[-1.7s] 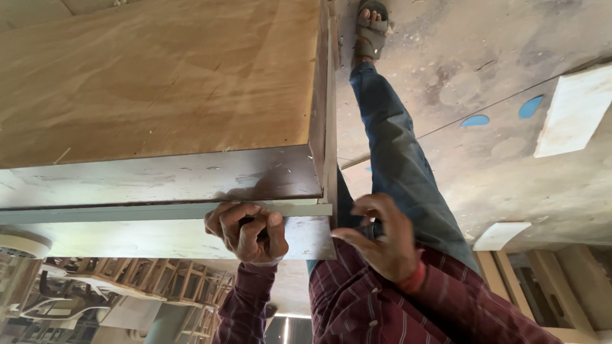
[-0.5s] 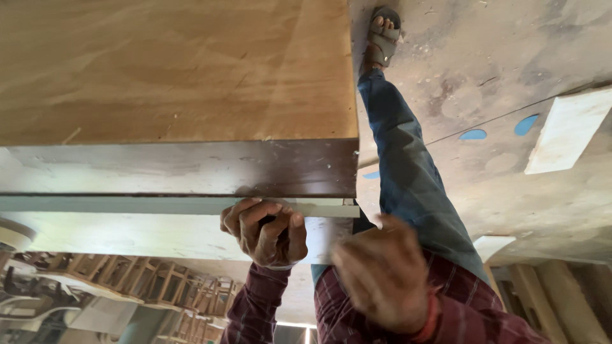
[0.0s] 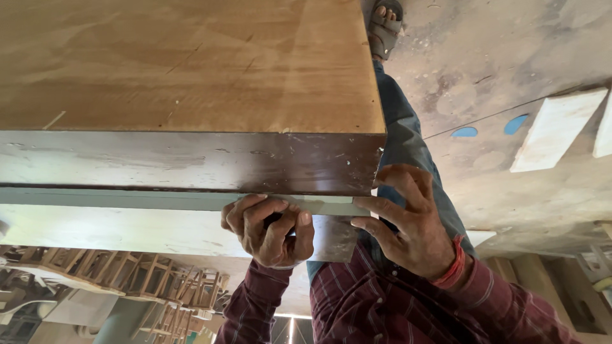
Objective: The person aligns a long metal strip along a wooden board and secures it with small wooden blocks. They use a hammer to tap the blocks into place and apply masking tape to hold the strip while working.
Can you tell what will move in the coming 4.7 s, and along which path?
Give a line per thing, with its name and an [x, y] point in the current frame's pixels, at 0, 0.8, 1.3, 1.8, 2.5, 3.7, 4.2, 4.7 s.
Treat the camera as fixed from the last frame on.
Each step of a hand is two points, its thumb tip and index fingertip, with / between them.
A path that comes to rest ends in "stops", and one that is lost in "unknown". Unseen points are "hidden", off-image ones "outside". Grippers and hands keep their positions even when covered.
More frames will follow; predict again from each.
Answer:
small brown wooden block: hidden hidden hidden hidden outside outside outside [101, 296]
grey rectangular laminate piece with white end: hidden hidden hidden hidden outside outside outside [93, 286]
left hand: [305, 211]/[297, 220] [311, 220]/[302, 234] [301, 235]/[292, 245] [297, 252]/[293, 245] [108, 243]/[95, 238] outside outside [84, 315]/[66, 286]
right hand: [354, 225]/[358, 201] [355, 232]/[364, 211] [331, 256]/[349, 255] [330, 263]/[316, 249] [261, 210]/[246, 208] [156, 259]/[145, 258] outside [94, 308]/[88, 286]

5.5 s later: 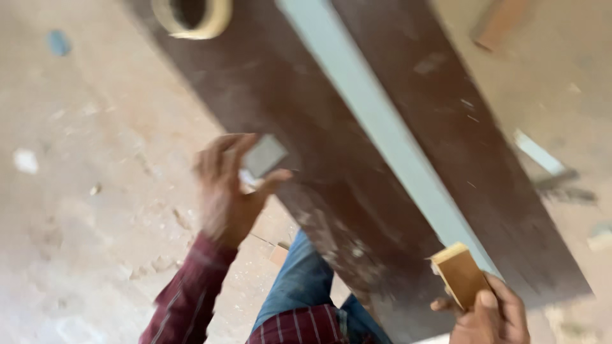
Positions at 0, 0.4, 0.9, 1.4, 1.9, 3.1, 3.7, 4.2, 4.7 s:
small brown wooden block: [461, 275] [504, 310] [503, 315] [495, 315] [497, 317] [480, 298] [470, 285] stops
left hand: [286, 176]/[252, 140] [450, 267]/[455, 254] [512, 309]/[511, 290] [497, 313]/[482, 303] [496, 318]/[481, 308] [485, 302]/[490, 290] [481, 287]/[490, 277] [497, 293]/[496, 274] [494, 292]/[484, 266]
right hand: [489, 298]/[486, 273] [528, 337]/[532, 318] [526, 336]/[542, 336] [521, 330]/[545, 339] [523, 336]/[524, 334] [509, 323]/[512, 317] [504, 312]/[502, 305] [522, 314]/[514, 314] [514, 303]/[529, 323]

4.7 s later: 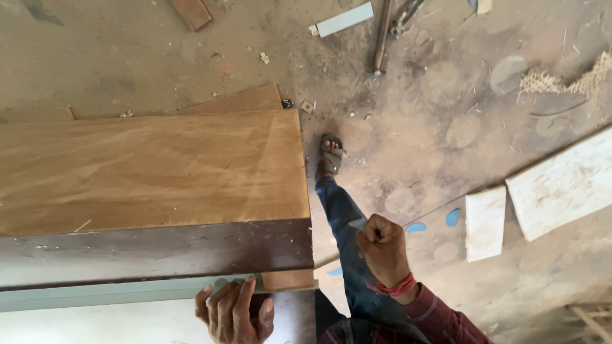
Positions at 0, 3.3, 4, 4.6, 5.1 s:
small brown wooden block: [288, 280] [288, 280] [288, 280] [288, 280] [305, 299]
small grey laminate scrap: hidden outside [188, 281] [225, 298] [218, 311]
left hand: [268, 297]/[250, 280] [138, 121]/[75, 116] outside [316, 340]/[243, 338] [317, 321]/[257, 328]
right hand: [358, 232]/[376, 242] outside [189, 283]/[174, 265] [233, 302]/[221, 286] [234, 317]/[207, 307]

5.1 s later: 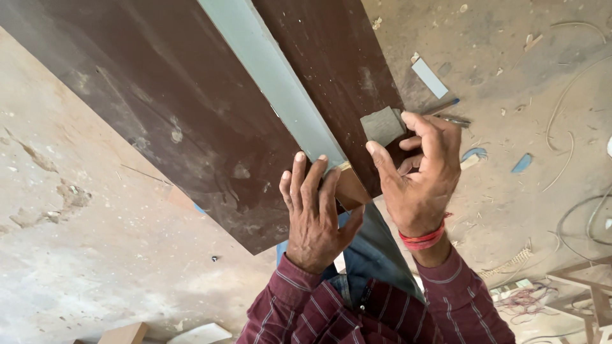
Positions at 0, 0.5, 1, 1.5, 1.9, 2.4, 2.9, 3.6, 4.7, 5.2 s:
small brown wooden block: [351, 188] [348, 195] [344, 200] [346, 197] [348, 193] [351, 191] [349, 186] [348, 183] [344, 202] [337, 214]
small grey laminate scrap: [382, 126] [388, 135] [378, 191] [378, 193] [375, 197] [369, 198] [369, 225] [373, 229] [407, 251] [378, 252]
left hand: [360, 209]/[335, 168] [363, 218]/[335, 177] [360, 221]/[335, 180] [363, 219]/[338, 179] [360, 215]/[336, 176] [359, 219]/[334, 174] [354, 220]/[335, 176] [358, 209]/[333, 173] [361, 216]/[337, 175] [359, 217]/[336, 177]
right hand: [368, 144]/[400, 115] [376, 145]/[404, 137] [379, 197]/[382, 189] [376, 198]/[389, 194] [375, 200]/[390, 204] [374, 204]/[385, 207] [360, 207]/[378, 213] [363, 208]/[381, 217] [396, 247]/[387, 230] [366, 249]/[376, 243]

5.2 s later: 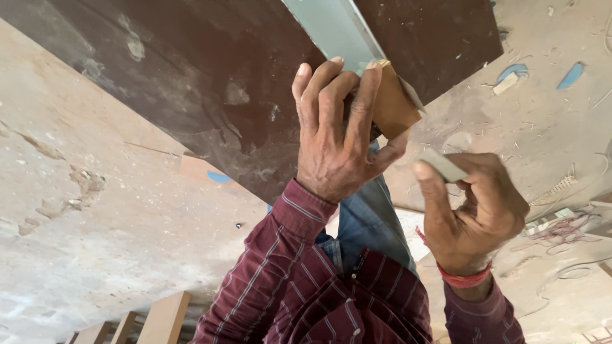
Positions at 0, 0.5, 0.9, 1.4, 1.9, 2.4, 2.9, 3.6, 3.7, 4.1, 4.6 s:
small brown wooden block: [393, 102] [391, 102] [385, 99] [390, 103] [385, 104] [382, 103] [380, 101] [370, 97] stops
small grey laminate scrap: [443, 165] [474, 137] [436, 98] [464, 110] [447, 93] [427, 72] hidden hidden hidden hidden hidden
thin pointed laminate sliver: [412, 95] [412, 95] [403, 91] [421, 98] [408, 90] [409, 81] [401, 64] [404, 79] [404, 80] [403, 72] [399, 73]
left hand: [406, 131]/[375, 68] [403, 132]/[371, 68] [403, 127]/[371, 66] [407, 134]/[369, 69] [397, 132]/[366, 69] [398, 130]/[364, 67] [393, 130]/[364, 65] [386, 123]/[360, 63] [389, 124]/[360, 63] stops
right hand: [426, 164]/[437, 156] [461, 147]/[471, 134] [408, 108]/[424, 102] [435, 118]/[452, 117] [423, 111]/[438, 105] [416, 104]/[430, 79] [415, 100]/[426, 67] [404, 112]/[421, 94] [402, 113]/[418, 95] [407, 106]/[423, 85] [404, 104]/[416, 84]

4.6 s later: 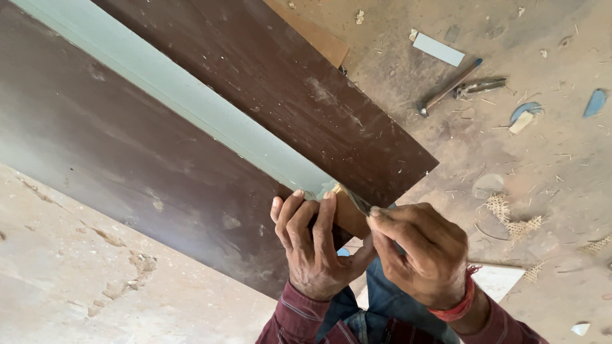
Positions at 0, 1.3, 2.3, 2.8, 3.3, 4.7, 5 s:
small brown wooden block: [349, 213] [353, 214] [346, 215] hidden hidden [362, 209] [360, 211]
hammer with wooden handle: [449, 88] [449, 88] [449, 88] [461, 77] [450, 119] [414, 238] [401, 231]
right hand: [373, 222]/[374, 211] [373, 214]/[370, 208] [446, 168]/[452, 153] [439, 83]/[439, 77] [449, 123]/[451, 107] [417, 256]/[427, 243] [410, 249]/[421, 240]

